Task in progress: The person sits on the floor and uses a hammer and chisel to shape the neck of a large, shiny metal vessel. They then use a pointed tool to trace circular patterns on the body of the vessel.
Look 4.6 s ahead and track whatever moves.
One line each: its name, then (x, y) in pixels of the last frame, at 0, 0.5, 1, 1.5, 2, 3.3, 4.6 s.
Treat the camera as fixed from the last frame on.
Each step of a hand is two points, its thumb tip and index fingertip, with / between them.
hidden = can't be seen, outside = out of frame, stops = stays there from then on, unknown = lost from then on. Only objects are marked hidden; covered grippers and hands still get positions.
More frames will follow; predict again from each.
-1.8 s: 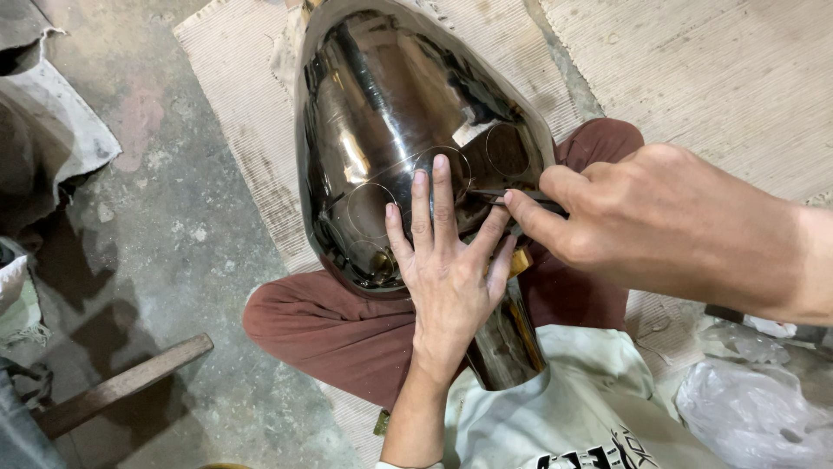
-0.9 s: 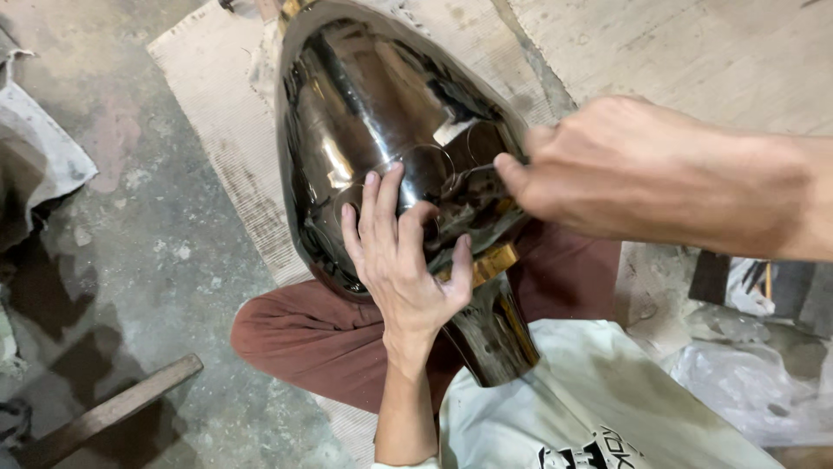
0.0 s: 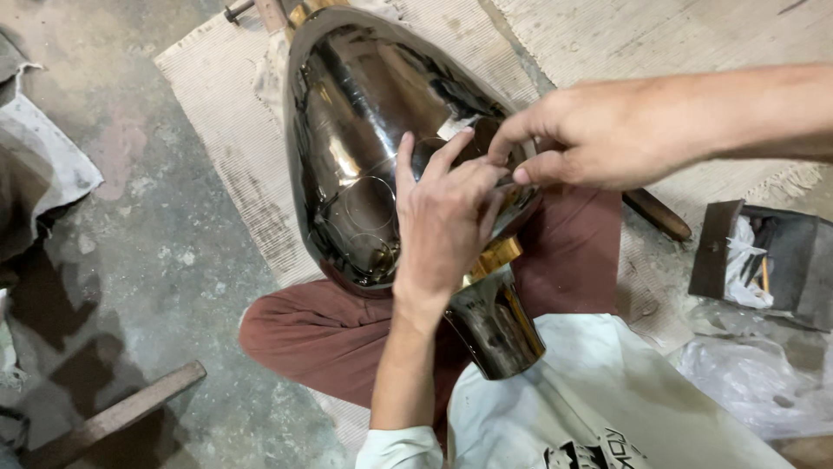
dark metal divider compass: (523, 177) (516, 189) (510, 200) (546, 164) (581, 129) (557, 199) (556, 203)
left hand: (503, 195)/(493, 169) (415, 231)/(377, 130) (397, 229)/(372, 124) (389, 246)/(363, 141) (308, 227)/(278, 192) (504, 236)/(501, 199) (503, 243)/(500, 202)
right hand: (505, 183)/(491, 163) (509, 239)/(488, 203) (561, 196)/(519, 167) (522, 179)/(550, 159) (533, 150)/(517, 139) (558, 230)/(549, 179) (550, 232)/(549, 183)

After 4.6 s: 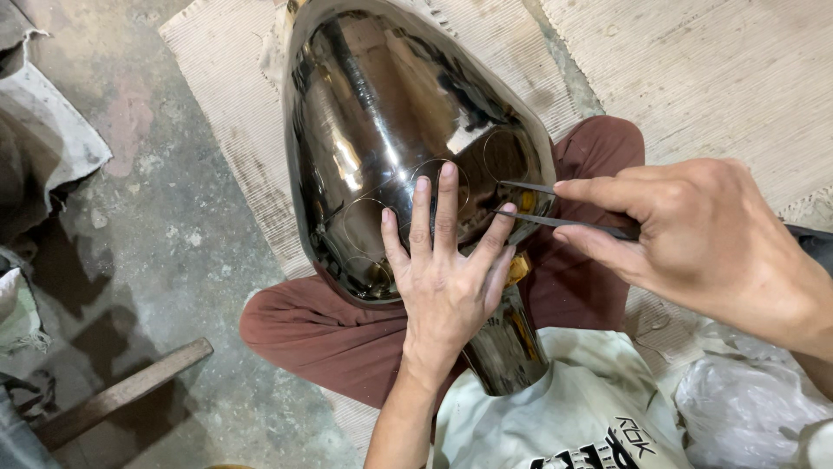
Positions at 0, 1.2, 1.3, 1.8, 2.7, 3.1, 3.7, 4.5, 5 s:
dark metal divider compass: (570, 212) (532, 194) (533, 194) (540, 164) (538, 177) (509, 181) (542, 189) (573, 184) (563, 138)
left hand: (511, 246)/(511, 206) (512, 239)/(508, 201) (512, 239)/(509, 201) (517, 235)/(511, 205) (524, 180)/(519, 172) (470, 219)/(415, 121) (433, 204)/(408, 120) (347, 211)/(341, 151) (298, 211)/(282, 172)
right hand: (561, 243)/(566, 189) (574, 198)/(527, 171) (579, 195)/(529, 170) (590, 179)/(533, 143) (540, 181)/(538, 163) (535, 186)/(518, 166) (599, 205)/(532, 187) (582, 206)/(534, 161) (539, 108)/(516, 121)

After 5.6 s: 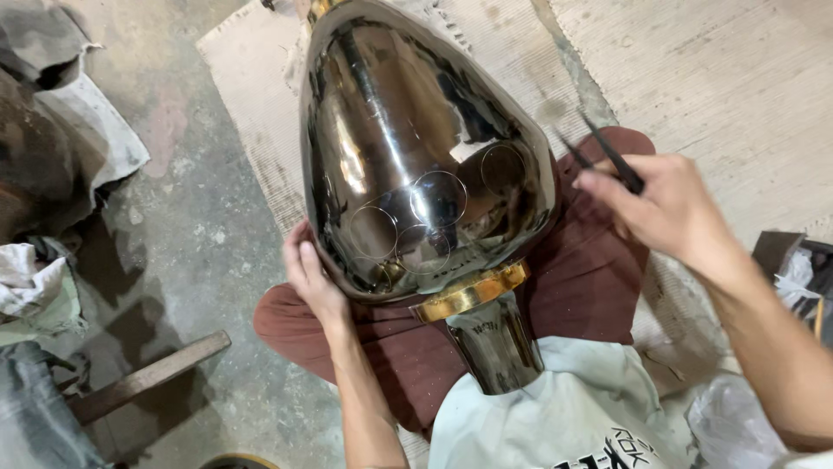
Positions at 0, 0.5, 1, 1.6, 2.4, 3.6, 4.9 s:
dark metal divider compass: (609, 159) (573, 228) (569, 228) (541, 216) (544, 222) (577, 225) (510, 209)
left hand: (305, 230)/(301, 205) (519, 252)/(512, 210) (519, 252)/(515, 208) (516, 250)/(513, 207) (520, 249)/(521, 213) (518, 252)/(521, 212) (512, 256)/(511, 219)
right hand: (580, 181)/(584, 191) (572, 260)/(573, 208) (563, 258)/(563, 203) (559, 244)/(552, 200) (570, 259)/(562, 215) (569, 250)/(578, 197) (584, 194)/(587, 171)

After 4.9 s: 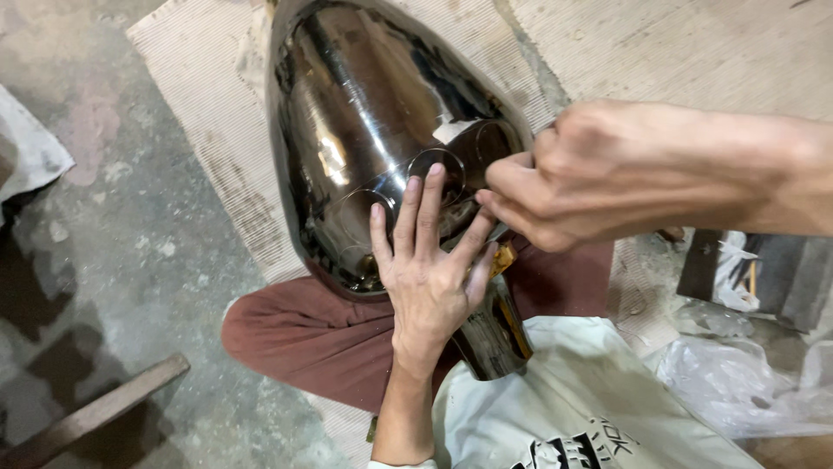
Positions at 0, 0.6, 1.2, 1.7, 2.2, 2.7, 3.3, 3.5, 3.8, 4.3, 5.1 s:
dark metal divider compass: (488, 195) (528, 188) (560, 191) (519, 185) (552, 193) (518, 197) (607, 161) (565, 144) (541, 130) (557, 137) (544, 215)
left hand: (492, 243)/(491, 205) (511, 230)/(498, 208) (528, 182)/(522, 177) (428, 212)/(425, 119) (414, 217)/(422, 118) (389, 197)/(348, 103) (277, 213)/(272, 171) (267, 211)/(269, 175) (270, 223)/(255, 172) (258, 226)/(259, 192) (488, 246)/(485, 211)
right hand: (558, 176)/(560, 153) (551, 205)/(552, 175) (535, 180)/(544, 172) (530, 183)/(518, 171) (604, 209)/(532, 214) (597, 207)/(524, 189) (551, 193)/(532, 150) (527, 135)/(523, 142) (517, 105)/(509, 122) (534, 154)/(522, 156) (546, 246)/(532, 195)

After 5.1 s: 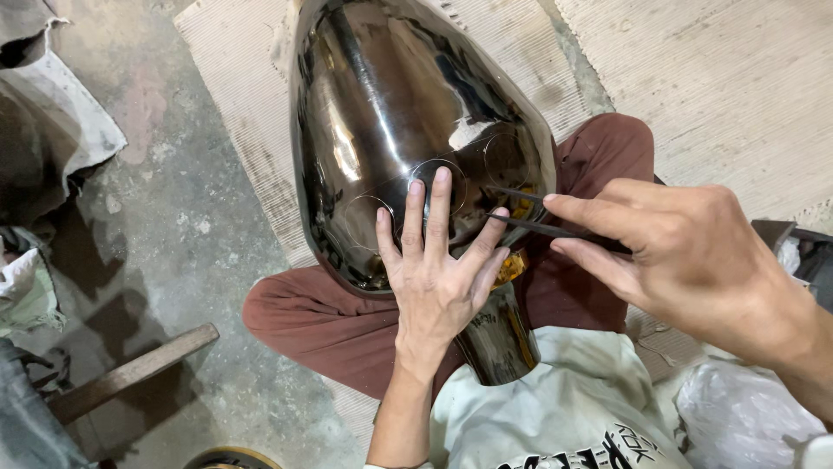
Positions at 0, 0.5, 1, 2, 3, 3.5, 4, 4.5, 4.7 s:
dark metal divider compass: (562, 223) (562, 224) (536, 205) (529, 204) (520, 193) (536, 214) (537, 202) (539, 189) (525, 211)
left hand: (504, 247)/(502, 213) (502, 249)/(503, 211) (504, 244)/(502, 208) (505, 244)/(504, 210) (503, 244)/(505, 206) (497, 247)/(499, 209) (462, 236)/(423, 178) (483, 238)/(440, 173) (497, 233)/(442, 164)
right hand: (561, 254)/(551, 200) (556, 254)/(561, 202) (563, 223)/(533, 193) (569, 221)/(536, 192) (562, 210)/(566, 182) (547, 240)/(566, 202) (548, 215)/(556, 187) (598, 195)/(544, 164) (575, 220)/(571, 207)

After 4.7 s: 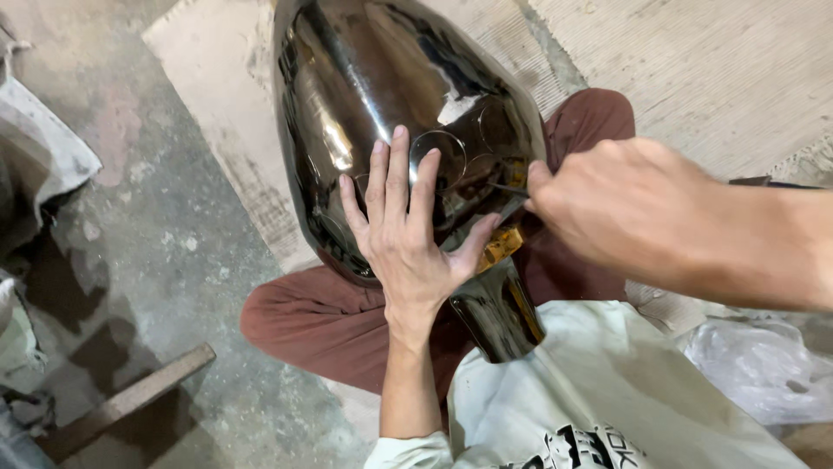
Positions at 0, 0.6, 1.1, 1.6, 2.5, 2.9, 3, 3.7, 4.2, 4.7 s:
large shiny dark metal vase: (404, 135) (403, 141) (409, 142) (409, 141) (405, 140) (401, 152) (400, 151) (402, 155) stops
dark metal divider compass: (518, 191) (533, 148) (514, 171) (540, 180) hidden hidden hidden (576, 121) (543, 183) (527, 166)
left hand: (493, 215)/(432, 151) (525, 177)/(514, 166) (462, 183)/(399, 96) (453, 180)/(396, 98) (400, 190)/(364, 124) (289, 210)/(275, 168) (282, 209)/(268, 173) (285, 233)/(271, 197) (485, 199)/(404, 125) (479, 186)/(394, 122)
right hand: (568, 193)/(562, 182) (527, 165)/(539, 144) (528, 168)/(518, 163) (587, 184)/(526, 177) (574, 185)/(532, 164) (538, 109)/(522, 126) (521, 103)/(498, 127) (557, 142)/(546, 134) (546, 213)/(540, 163) (523, 199)/(515, 146)

